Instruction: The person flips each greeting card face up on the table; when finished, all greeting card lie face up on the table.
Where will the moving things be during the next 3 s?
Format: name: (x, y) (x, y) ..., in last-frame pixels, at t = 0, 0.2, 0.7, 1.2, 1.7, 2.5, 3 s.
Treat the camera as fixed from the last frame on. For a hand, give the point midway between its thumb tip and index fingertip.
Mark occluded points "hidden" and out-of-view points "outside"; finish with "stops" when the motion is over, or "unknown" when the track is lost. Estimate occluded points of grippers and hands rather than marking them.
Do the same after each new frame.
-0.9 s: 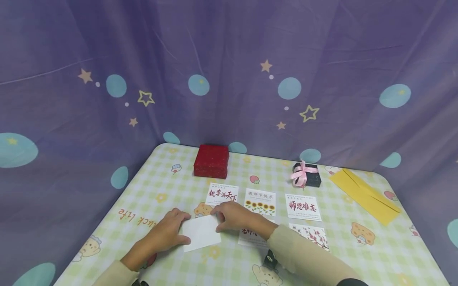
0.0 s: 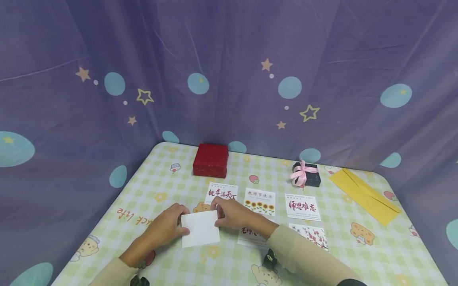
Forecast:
white greeting card with pink carnations: (200, 229) (199, 217) (204, 201) (208, 202) (213, 212) (215, 222) (214, 225)
left hand: (184, 223) (183, 215) (184, 202) (188, 200) (194, 207) (198, 216) (198, 218)
right hand: (208, 217) (208, 211) (211, 198) (216, 199) (219, 207) (222, 217) (223, 218)

